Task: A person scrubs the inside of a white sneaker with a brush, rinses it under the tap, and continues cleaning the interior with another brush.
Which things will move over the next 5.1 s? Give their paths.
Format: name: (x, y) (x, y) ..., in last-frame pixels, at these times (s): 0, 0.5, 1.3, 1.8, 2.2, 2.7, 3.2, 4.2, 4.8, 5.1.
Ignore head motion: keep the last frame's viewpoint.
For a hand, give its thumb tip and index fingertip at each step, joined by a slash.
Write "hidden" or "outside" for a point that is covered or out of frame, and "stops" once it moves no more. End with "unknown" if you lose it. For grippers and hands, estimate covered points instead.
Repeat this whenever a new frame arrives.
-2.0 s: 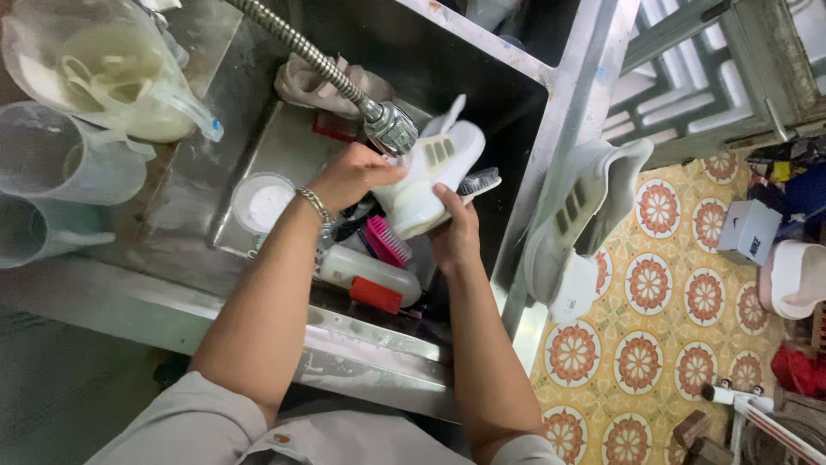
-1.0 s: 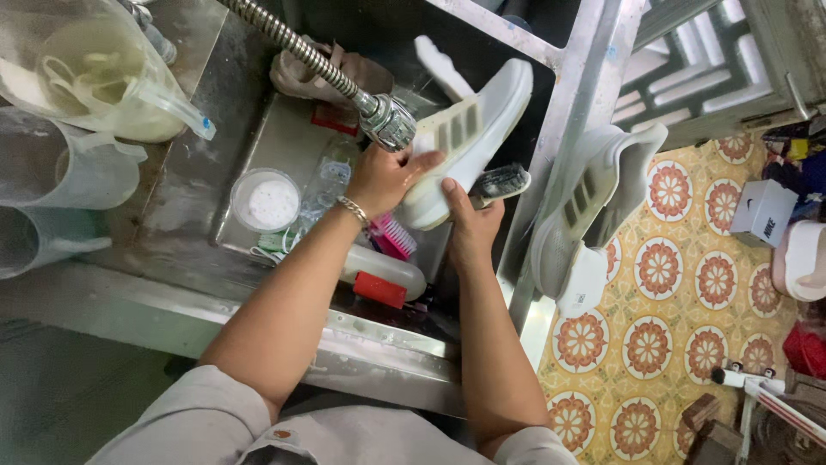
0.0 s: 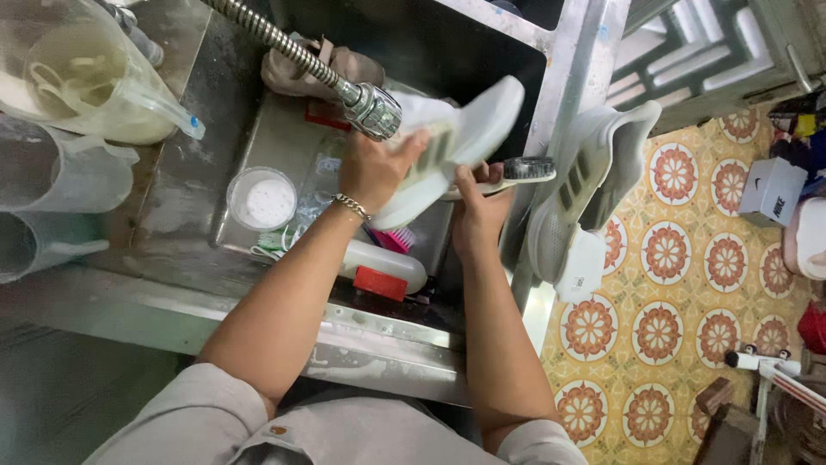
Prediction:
white sneaker with grey stripes: (445, 152) (432, 171) (412, 189) (425, 173) (430, 184) (415, 194) (405, 176) (407, 172) (399, 183) (401, 185)
white-handled brush with dark bristles: (514, 176) (487, 202) (474, 202) (487, 190) (505, 177) (477, 173) (452, 164) (470, 170) (443, 175) (441, 175)
left hand: (424, 140)/(405, 117) (424, 133)/(393, 101) (374, 118)/(382, 128) (401, 112)/(395, 79) (371, 158)/(395, 86) (394, 188)/(398, 160) (374, 164)/(401, 151) (388, 144)/(381, 115) (400, 158)/(382, 126) (395, 164)/(390, 125)
right hand: (459, 167)/(481, 165) (408, 218)/(464, 172) (393, 230)/(437, 181) (413, 205)/(458, 167) (464, 181)/(471, 159) (453, 159)/(425, 159) (395, 209)/(437, 173) (422, 192)/(438, 168) (399, 200)/(423, 169) (400, 193)/(435, 166)

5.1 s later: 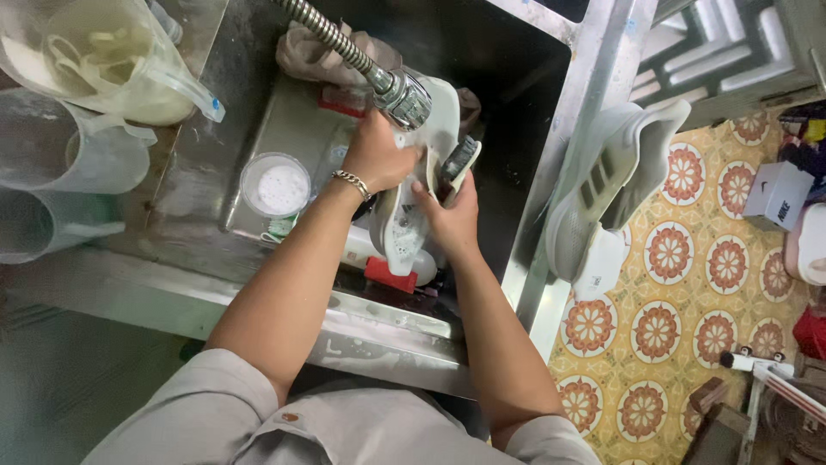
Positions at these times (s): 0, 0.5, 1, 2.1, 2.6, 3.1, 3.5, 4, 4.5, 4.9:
white sneaker with grey stripes: (416, 174) (424, 171) (440, 142) (453, 153) (493, 152) (492, 152) (498, 169) (457, 155) (395, 157) (413, 158)
white-handled brush with dark bristles: (457, 165) (447, 164) (479, 158) hidden hidden hidden (422, 191) hidden hidden hidden
left hand: (411, 153)/(407, 112) (400, 171)/(408, 120) (404, 152)/(401, 150) (425, 129)/(384, 139) (406, 138)/(401, 140) (392, 131)/(390, 140) (430, 143)/(422, 130) (415, 182)/(407, 137) (399, 142)/(389, 122) (411, 138)/(405, 128)
right hand: (416, 183)/(451, 157) (418, 182)/(459, 145) (452, 175)/(483, 142) (458, 157)/(463, 155) (504, 154)/(501, 168) (510, 155)/(506, 172) (493, 197)/(533, 192) (477, 153)/(492, 147) (421, 139)/(454, 116) (419, 180)/(462, 120)

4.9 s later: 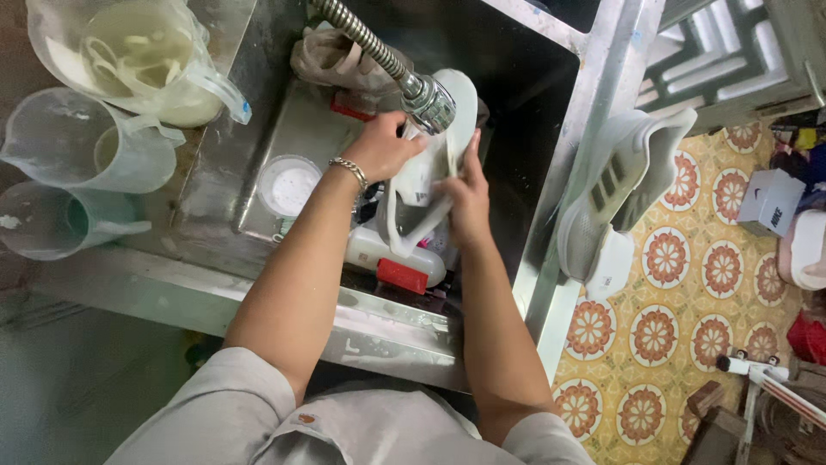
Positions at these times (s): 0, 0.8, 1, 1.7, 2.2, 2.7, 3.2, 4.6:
white sneaker with grey stripes: (429, 161) (416, 196) (420, 197) (431, 175) (453, 144) (471, 131) (479, 132) (507, 175)
left hand: (428, 143)/(421, 133) (413, 219)/(391, 123) (405, 219)/(390, 120) (413, 163)/(415, 123) (442, 160)/(429, 151) (437, 153)/(426, 147) (426, 155)/(430, 148) (453, 170)/(449, 155)
right hand: (435, 183)/(476, 125) (434, 230)/(445, 164) (437, 231)/(451, 163) (415, 166)/(462, 138) (446, 147)/(484, 138) (460, 145)/(495, 141) (463, 137)/(508, 137) (515, 177)/(565, 179)

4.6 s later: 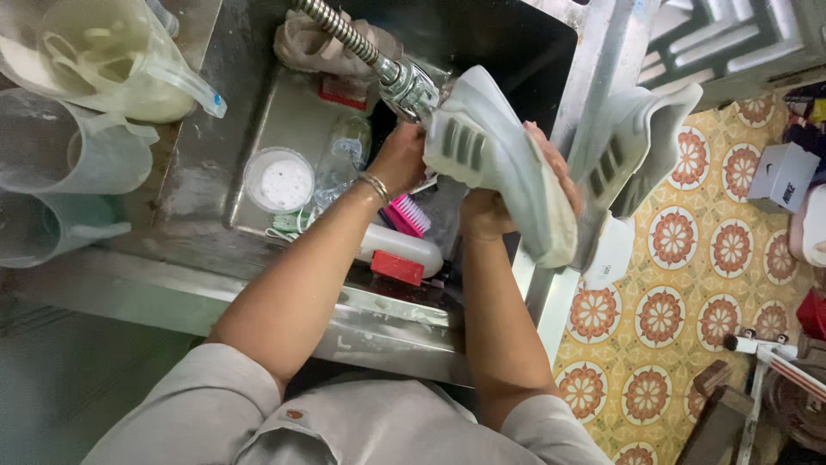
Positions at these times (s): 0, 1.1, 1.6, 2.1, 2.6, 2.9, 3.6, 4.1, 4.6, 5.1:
white sneaker with grey stripes: (501, 161) (421, 136) (392, 135) (390, 140) (399, 138) (398, 132) (400, 136) (391, 110) (398, 108) (416, 122)
left hand: (445, 158)/(442, 142) (419, 131)/(424, 115) (390, 110)/(383, 71) (391, 106)/(395, 81) (400, 112)/(412, 98) (397, 102)/(410, 88) (401, 108)/(411, 91) (373, 65)/(366, 49) (377, 73)/(375, 58) (394, 101)/(401, 89)
right hand: (508, 164)/(561, 165) (435, 137)/(448, 130) (398, 151)/(403, 128) (444, 110)/(413, 113) (451, 111)/(431, 110) (413, 140)/(409, 124) (430, 118)/(415, 109) (389, 151)/(402, 162) (428, 127)/(413, 157) (488, 140)/(434, 135)

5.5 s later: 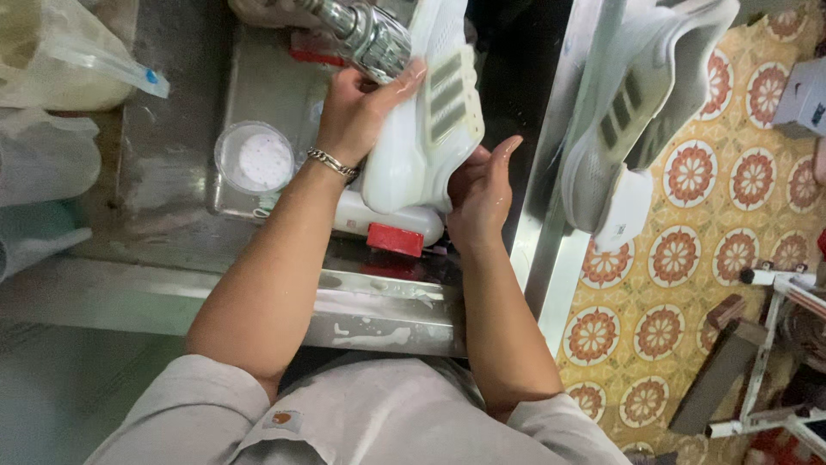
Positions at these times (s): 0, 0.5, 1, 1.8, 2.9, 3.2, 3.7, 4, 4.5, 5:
white sneaker with grey stripes: (423, 110) (431, 136) (381, 197) (252, 308) (204, 336) (273, 303) (354, 339) (359, 339) (367, 335) (370, 320)
red scrub brush: (394, 239) (394, 239) (394, 239) (399, 256) (244, 178) (380, 217) outside outside (461, 379) (465, 360)
left hand: (422, 70)/(415, 90) (417, 86)/(384, 57) (393, 220)/(374, 193) (322, 330)/(291, 310) (283, 352)/(266, 321) (310, 323)/(303, 286) (419, 316)/(418, 283) (421, 312)/(418, 292) (434, 312)/(418, 284) (416, 326)/(413, 289)
right hand: (517, 142)/(441, 127) (530, 132)/(458, 139) (503, 101)/(463, 135) (369, 248)/(389, 230) (276, 183)/(270, 162) (412, 170)/(401, 141) (404, 296)/(414, 300) (395, 308)/(410, 320) (459, 244)/(455, 263) (480, 247)/(470, 266)

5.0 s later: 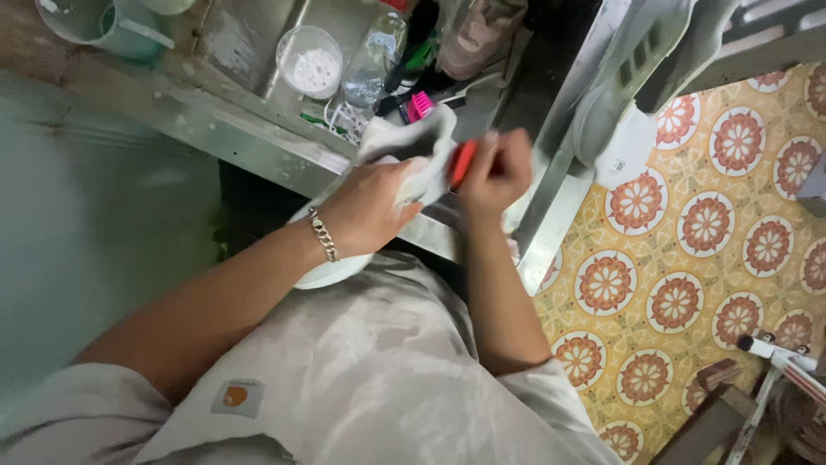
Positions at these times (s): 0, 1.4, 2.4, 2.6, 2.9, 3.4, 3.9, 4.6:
white sneaker with grey stripes: (381, 187) (383, 127) (382, 125) (391, 137) (389, 139) (385, 138) (395, 142) (405, 141)
red scrub brush: (463, 163) (422, 237) (422, 233) (487, 184) (470, 206) (412, 246) (478, 182) (467, 148)
left hand: (420, 202)/(425, 172) (438, 198)/(419, 210) (435, 195)/(418, 211) (424, 206)/(428, 208) (422, 216)/(424, 216) (415, 229)/(398, 233) (427, 237)/(427, 187) (433, 218)/(439, 189)
right hand: (493, 134)/(481, 158) (444, 187)/(463, 235) (458, 192)/(468, 237) (508, 155)/(507, 179) (487, 170)/(489, 194) (424, 200)/(434, 230) (502, 154)/(502, 183) (488, 120)/(498, 154)

